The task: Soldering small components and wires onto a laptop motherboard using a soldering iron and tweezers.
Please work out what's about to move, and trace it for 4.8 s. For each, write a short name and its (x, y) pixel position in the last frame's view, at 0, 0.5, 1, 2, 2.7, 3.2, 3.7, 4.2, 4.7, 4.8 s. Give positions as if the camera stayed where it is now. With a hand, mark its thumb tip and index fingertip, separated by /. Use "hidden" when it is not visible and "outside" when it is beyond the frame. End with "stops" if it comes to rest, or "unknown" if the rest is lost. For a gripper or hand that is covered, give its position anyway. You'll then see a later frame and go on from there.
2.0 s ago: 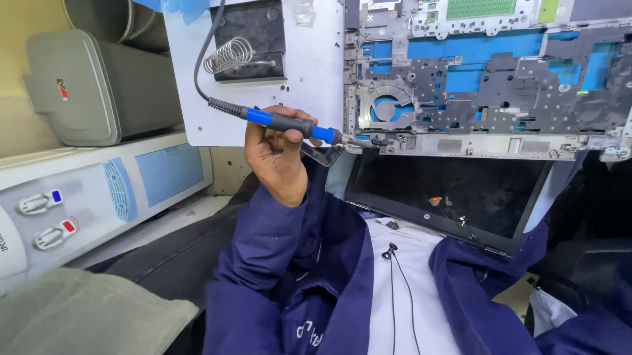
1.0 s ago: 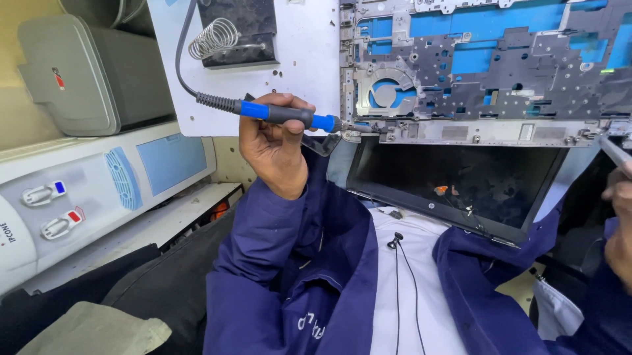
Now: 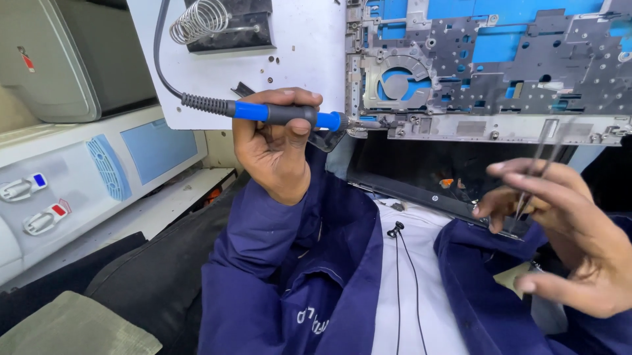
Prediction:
blue and black soldering iron: (286, 115) (288, 109) (289, 108) (301, 114) (304, 116) (288, 111) (292, 112) (274, 118) (293, 118) (294, 116)
curved metal tweezers: (536, 173) (477, 177) (450, 166) (468, 179) (466, 178) (472, 182) (452, 186) (515, 150) (448, 194) (448, 193)
left hand: (300, 124)/(286, 99) (302, 113)/(283, 87) (292, 111)/(284, 85) (296, 119)/(294, 102) (300, 121)/(300, 108) (283, 115)/(284, 102) (288, 117)/(290, 103) (272, 123)/(276, 111) (289, 121)/(293, 110) (291, 120)/(294, 110)
right hand: (518, 271)/(520, 178) (491, 188)/(482, 165) (469, 171)/(459, 150) (464, 184)/(454, 164) (467, 184)/(455, 169) (471, 189)/(460, 169) (453, 193)/(439, 176) (505, 165)/(489, 149) (450, 202)/(433, 187) (450, 201)/(433, 186)

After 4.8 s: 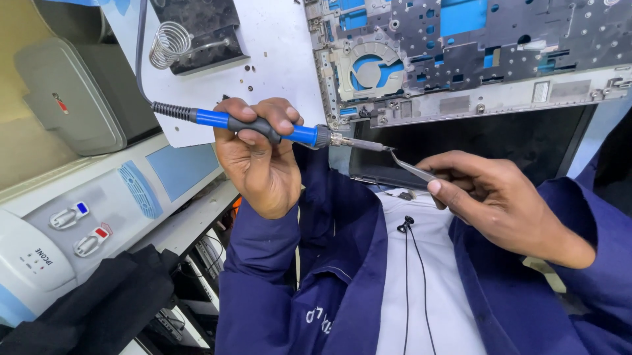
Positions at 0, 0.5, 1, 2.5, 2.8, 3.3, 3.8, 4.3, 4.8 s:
blue and black soldering iron: (253, 126) (248, 129) (307, 138) (334, 145) (339, 144) (340, 146) (341, 151) (224, 131) (249, 140)
curved metal tweezers: (431, 179) (463, 152) (430, 195) (445, 169) (433, 173) (433, 172) (433, 168) (552, 141) (540, 143)
left hand: (248, 131)/(253, 120) (242, 136)/(249, 124) (312, 150)/(312, 124) (338, 156)/(350, 130) (337, 154)/(355, 130) (338, 155)/(355, 135) (338, 161)/(357, 140) (218, 142)/(219, 115) (250, 148)/(239, 127)
right hand: (432, 188)/(416, 174) (461, 161)/(446, 147) (396, 180)/(415, 152) (388, 201)/(400, 152) (395, 181)/(397, 171) (387, 190)/(395, 163) (399, 190)/(397, 167) (512, 142)/(501, 141) (502, 145)/(491, 147)

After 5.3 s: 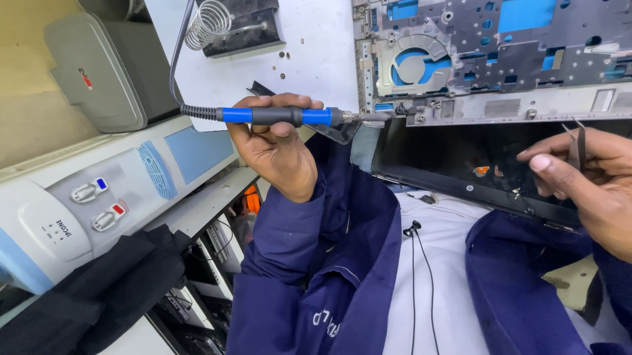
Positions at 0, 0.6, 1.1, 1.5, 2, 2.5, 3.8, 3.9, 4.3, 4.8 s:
blue and black soldering iron: (275, 115) (283, 119) (311, 122) (309, 119) (309, 121) (322, 102) (339, 98) (339, 98) (341, 100) (345, 101)
curved metal tweezers: (578, 156) (573, 158) (549, 162) (537, 169) (520, 178) (474, 171) (464, 140) stops
left hand: (282, 127)/(264, 102) (293, 132)/(269, 104) (331, 132)/(296, 99) (326, 128)/(295, 96) (328, 130)/(296, 95) (336, 115)/(301, 81) (350, 119)/(321, 84) (351, 119)/(321, 86) (352, 122)/(324, 87) (356, 121)/(326, 86)
right hand: (536, 155)/(524, 160) (532, 156)/(520, 163) (524, 172)/(520, 130) outside/(596, 147) (517, 194)/(509, 162) (446, 162)/(463, 149) (439, 128)/(445, 116) (437, 128)/(445, 114) (444, 121)/(442, 116) (448, 117)/(442, 114)

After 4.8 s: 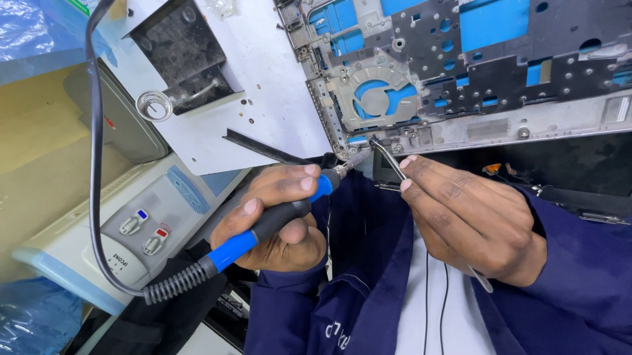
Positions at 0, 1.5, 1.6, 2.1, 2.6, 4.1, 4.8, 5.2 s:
left hand: (294, 235)/(253, 211) (276, 227)/(247, 204) (280, 226)/(249, 206) (286, 228)/(256, 210) (289, 229)/(258, 215) stops

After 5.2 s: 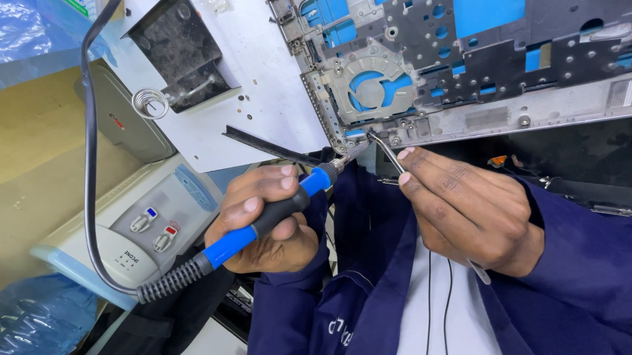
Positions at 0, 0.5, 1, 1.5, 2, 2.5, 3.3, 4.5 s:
blue and black soldering iron: (278, 211) (279, 210) (279, 209) (280, 211) (282, 214) (278, 243) (267, 249) (281, 222)
curved metal tweezers: (427, 205) (427, 205) (427, 204) (428, 204) (429, 208) (439, 247) (431, 249) (433, 224)
left hand: (285, 227)/(252, 212) (286, 228)/(253, 210) (285, 226)/(252, 209) (289, 224)/(254, 212) (291, 223)/(256, 213) (290, 250)/(267, 229) (283, 257)/(262, 235) (298, 229)/(275, 205)
right hand: (417, 177)/(402, 180) (418, 176)/(403, 180) (417, 175)/(403, 179) (417, 175)/(404, 179) (415, 182)/(406, 184) (411, 223)/(405, 222) (401, 229)/(396, 226) (408, 194)/(396, 203)

